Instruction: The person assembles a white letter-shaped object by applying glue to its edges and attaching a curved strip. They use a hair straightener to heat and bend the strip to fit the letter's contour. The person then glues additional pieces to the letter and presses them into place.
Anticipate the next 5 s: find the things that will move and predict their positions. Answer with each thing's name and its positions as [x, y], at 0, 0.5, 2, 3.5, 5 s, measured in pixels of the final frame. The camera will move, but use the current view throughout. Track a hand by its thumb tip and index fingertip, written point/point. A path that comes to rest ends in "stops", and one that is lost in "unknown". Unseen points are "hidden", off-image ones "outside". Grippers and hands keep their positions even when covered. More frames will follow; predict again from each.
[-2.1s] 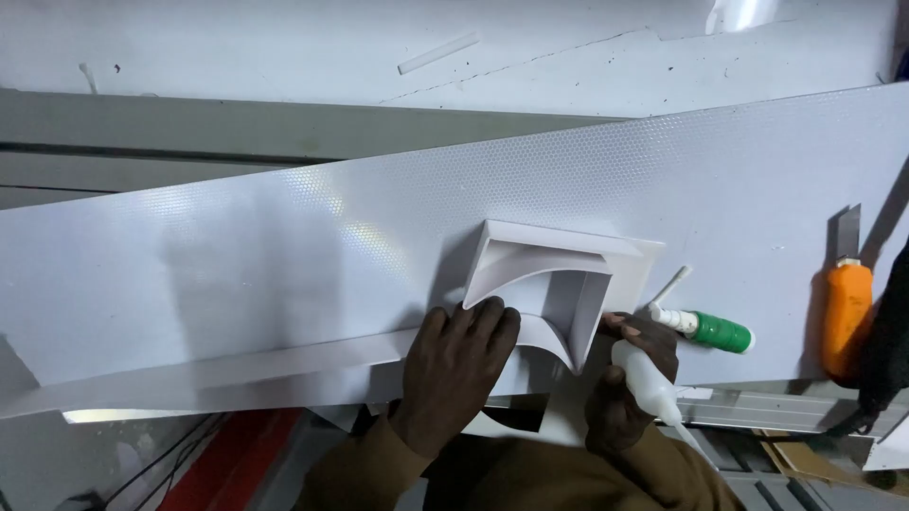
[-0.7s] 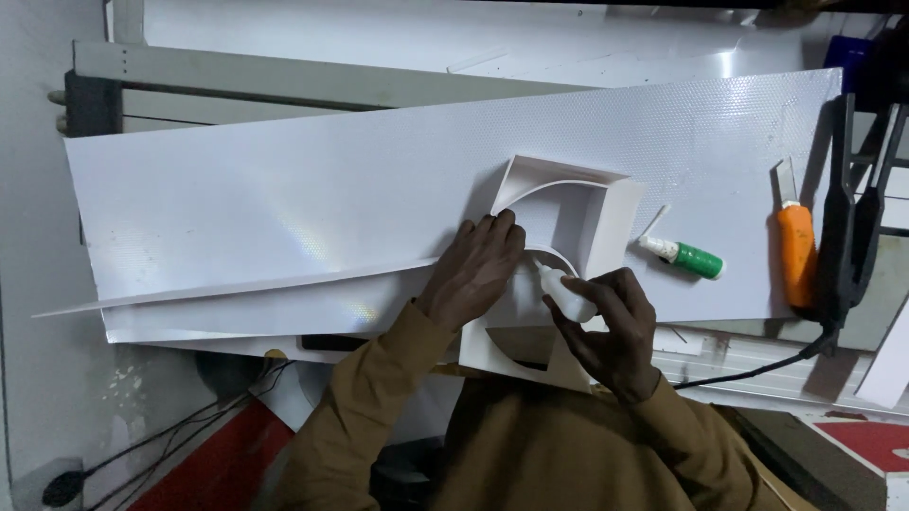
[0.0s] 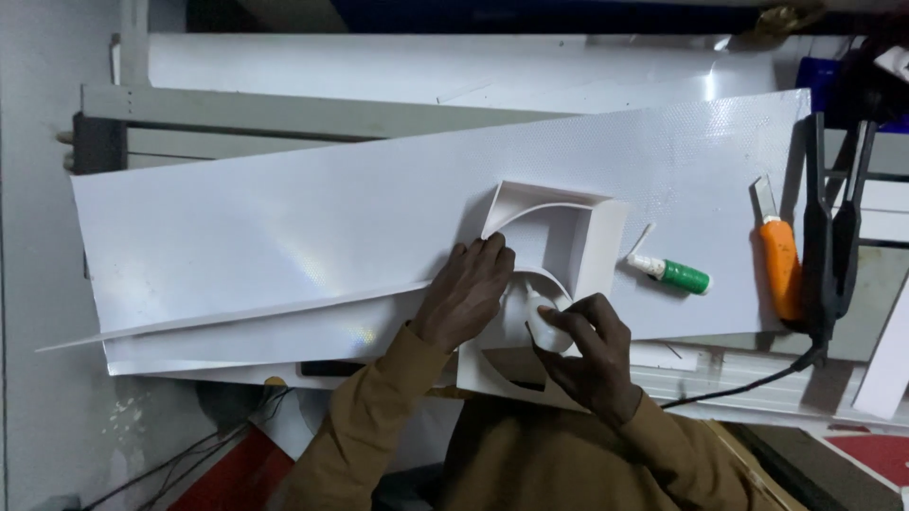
translucent white glue bottle: [548, 325] [545, 326] [694, 191] [666, 186] [666, 186]
green spray bottle with white nozzle: [677, 275] [677, 275] hidden [586, 333] [650, 268]
long white flexible strip: [298, 308] [297, 308] [306, 317] [309, 324] [287, 320]
left hand: [489, 279]/[501, 269] [478, 275]/[498, 271] [518, 305]/[502, 266] [524, 299]/[512, 262] [507, 289]/[502, 272]
right hand: [536, 331]/[542, 311] [537, 330]/[543, 311] [680, 198]/[704, 173] [585, 349]/[574, 326] [632, 276]/[648, 266]

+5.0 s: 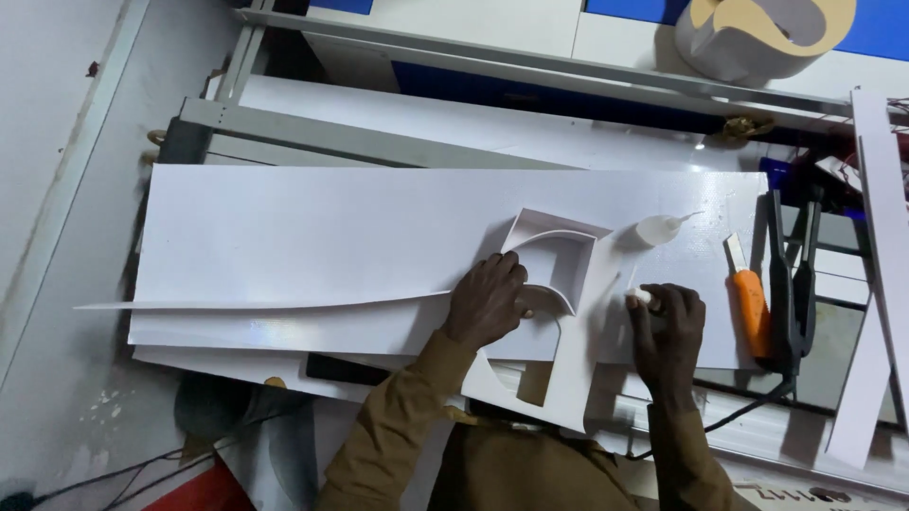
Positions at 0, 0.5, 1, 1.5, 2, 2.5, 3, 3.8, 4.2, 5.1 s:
translucent white glue bottle: [658, 230] [658, 230] [658, 230] [658, 230] [658, 230] [658, 230] [664, 236] [542, 318] [540, 313] [601, 344]
long white flexible strip: [324, 304] [329, 298] [333, 279] [351, 278] [358, 270] [363, 261] [361, 261] [351, 288] [345, 292] [340, 291]
left hand: [522, 302]/[518, 288] [519, 299]/[520, 286] [453, 304]/[483, 292] [488, 275]/[497, 272] [490, 270]/[501, 268] [473, 274]/[502, 268] [474, 273]/[500, 272] [514, 298]/[525, 269] [501, 300]/[522, 277] [495, 287]/[505, 283]
right hand: [631, 298]/[645, 292] [566, 284]/[561, 271] [556, 282]/[544, 282] [555, 296]/[557, 277] [551, 296]/[557, 297] [674, 251]/[695, 260] [639, 221]/[649, 213] [527, 311]/[539, 295] [526, 310]/[527, 292] [573, 347]/[598, 316]

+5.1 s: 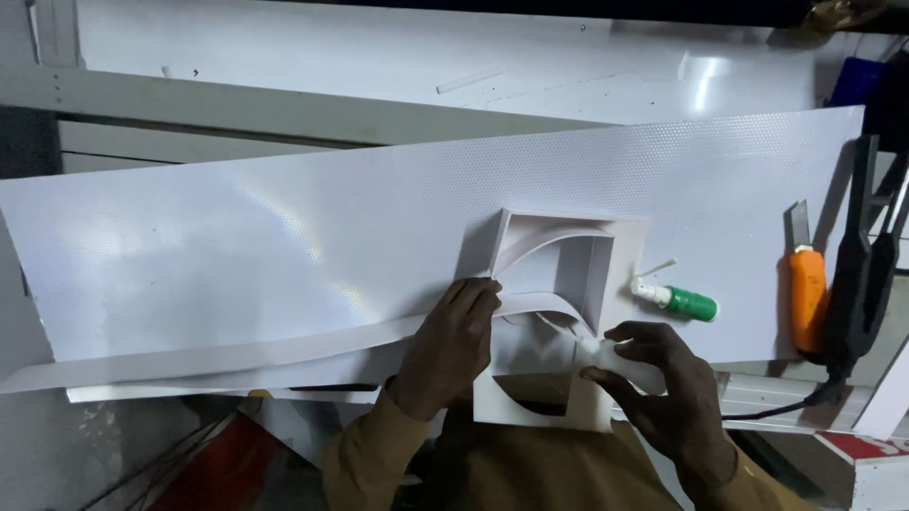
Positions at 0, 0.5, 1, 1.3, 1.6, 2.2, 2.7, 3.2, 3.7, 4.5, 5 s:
translucent white glue bottle: [621, 365] [578, 351] [567, 354] [566, 354] [568, 354] [650, 361] [708, 210] stops
long white flexible strip: [291, 351] [288, 349] [287, 351] [285, 354] [287, 354] [289, 353] [298, 350] [295, 341] [305, 313] [305, 265] [319, 186]
white letter-shaped piece with raised walls: [575, 315] [576, 320] [576, 320] [576, 320] [576, 320] [576, 320] [576, 318] [570, 296] [563, 286] [561, 288] [563, 294]
left hand: [488, 307]/[500, 299] [480, 308]/[501, 295] [484, 311]/[505, 293] [481, 314]/[502, 299] [483, 313]/[503, 297] [479, 312]/[501, 299] [478, 312]/[499, 302] [465, 318]/[494, 312] [451, 301]/[469, 293] [460, 274]/[459, 299] [477, 296]/[474, 295]
right hand: [588, 375]/[618, 337] [555, 361]/[577, 335] [545, 359]/[563, 339] [549, 363]/[563, 339] [550, 362]/[564, 341] [625, 358]/[656, 347] [696, 213]/[725, 193] [571, 324]/[574, 312] [548, 296]/[520, 292] [555, 297]/[516, 296] [533, 299]/[518, 305]

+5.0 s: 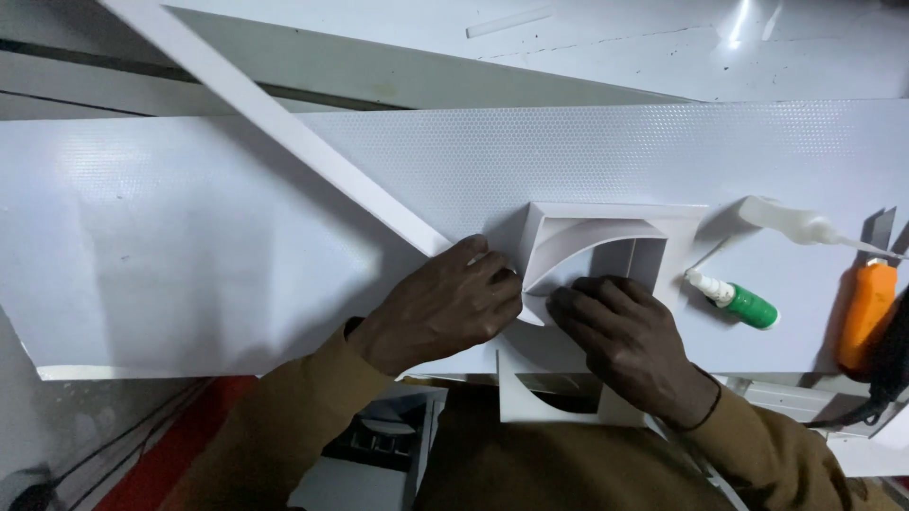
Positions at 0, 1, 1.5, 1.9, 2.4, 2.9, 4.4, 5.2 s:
long white flexible strip: [327, 160] [288, 234] [286, 238] [282, 240] [283, 241] [287, 259] [283, 241] [311, 182]
left hand: [507, 298]/[505, 298] [491, 303]/[512, 296] [480, 314]/[512, 300] [478, 311]/[511, 303] [477, 310]/[510, 305] [477, 319]/[505, 311] [498, 305]/[504, 306] [509, 294]/[510, 298]
right hand: [573, 310]/[554, 314] [569, 326]/[577, 336] [565, 322]/[570, 335] [583, 322]/[592, 332] [583, 339]/[589, 337] [575, 304]/[567, 294] [592, 320]/[552, 302] [525, 367]/[548, 299]

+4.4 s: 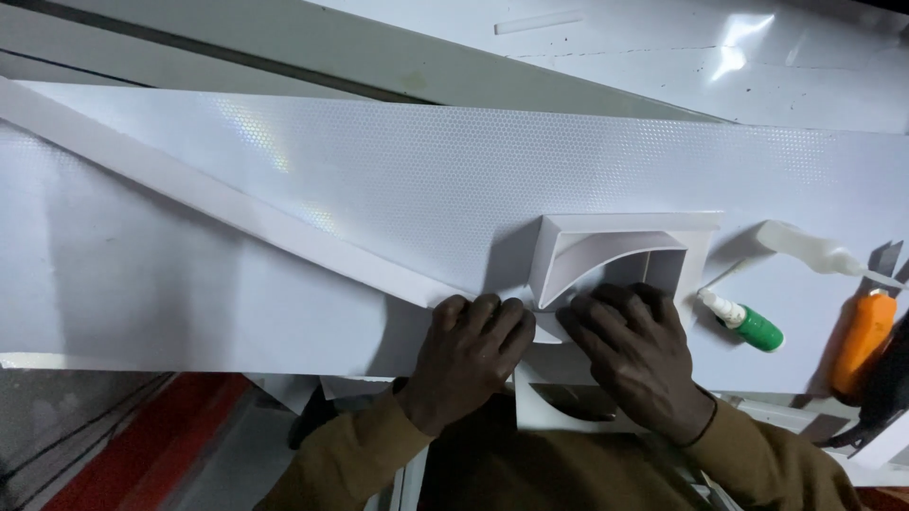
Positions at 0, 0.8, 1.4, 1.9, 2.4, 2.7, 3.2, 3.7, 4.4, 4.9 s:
long white flexible strip: [291, 233] [326, 172] [332, 170] [345, 166] [341, 159] [344, 167] [349, 166] [348, 165] [350, 161] [355, 157]
white letter-shaped piece with raised walls: [625, 318] [627, 315] [630, 312] [630, 312] [631, 308] [631, 306] stops
left hand: [515, 314]/[522, 315] [527, 303]/[528, 308] [531, 297]/[533, 313] [532, 294]/[535, 312] [512, 295]/[527, 318] [509, 297]/[524, 317] [521, 302]/[524, 322] [524, 302]/[525, 321] [516, 299]/[524, 324] [536, 303]/[525, 326]
right hand: [606, 334]/[568, 313] [539, 380]/[565, 310] [584, 321]/[567, 308] [552, 357]/[571, 310] [592, 334]/[589, 332] [591, 333]/[582, 320] [594, 331]/[582, 308] [591, 332]/[580, 311] [588, 330]/[575, 313] [568, 365]/[577, 309]

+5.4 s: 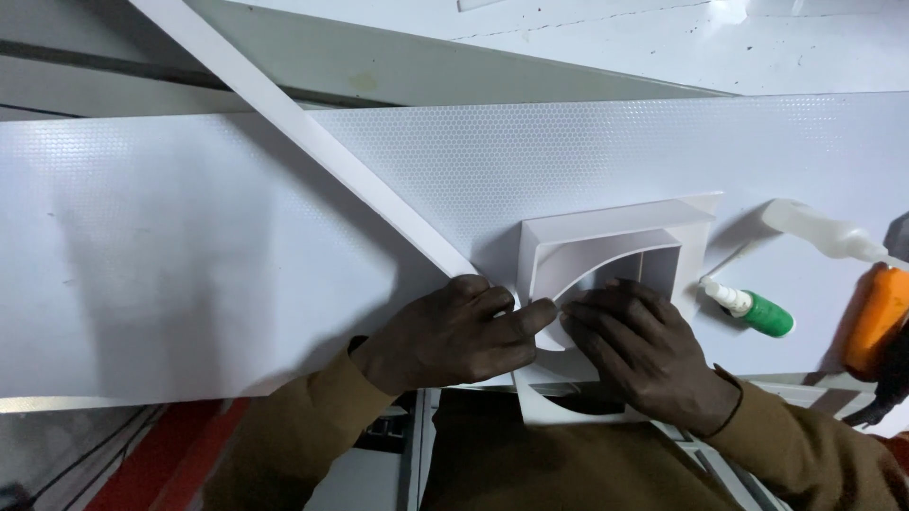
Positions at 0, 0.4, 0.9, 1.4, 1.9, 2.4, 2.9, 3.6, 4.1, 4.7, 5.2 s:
green spray bottle with white nozzle: [758, 312] [758, 312] [758, 312] [758, 312] [758, 312] [758, 312] [758, 312] [758, 312] [745, 296] [613, 420] [588, 394]
long white flexible strip: [334, 156] [333, 154] [334, 153] [336, 152] [333, 142] [325, 143] [302, 135] [300, 146] [308, 159] [324, 163] [335, 166]
white letter-shaped piece with raised walls: [622, 307] [623, 306] [623, 307] [624, 321] [624, 336] [626, 342] [626, 345] [633, 355] stops
left hand: [524, 317]/[513, 341] [522, 317]/[514, 341] [518, 312]/[514, 337] [531, 303]/[543, 327] [498, 308]/[528, 312] [509, 302]/[520, 314] [532, 320]/[543, 306] [568, 341]/[537, 306] [551, 328]/[531, 317] [564, 338]/[530, 308] [563, 333]/[530, 310]
right hand: [568, 367]/[568, 317] [573, 356]/[568, 319] [585, 344]/[567, 317] [587, 344]/[572, 330] [594, 328]/[577, 328] [588, 329]/[579, 332] [590, 329]/[579, 328] [595, 326]/[576, 326] [727, 317]/[780, 290] [604, 452]/[601, 413] [576, 414]/[582, 390]

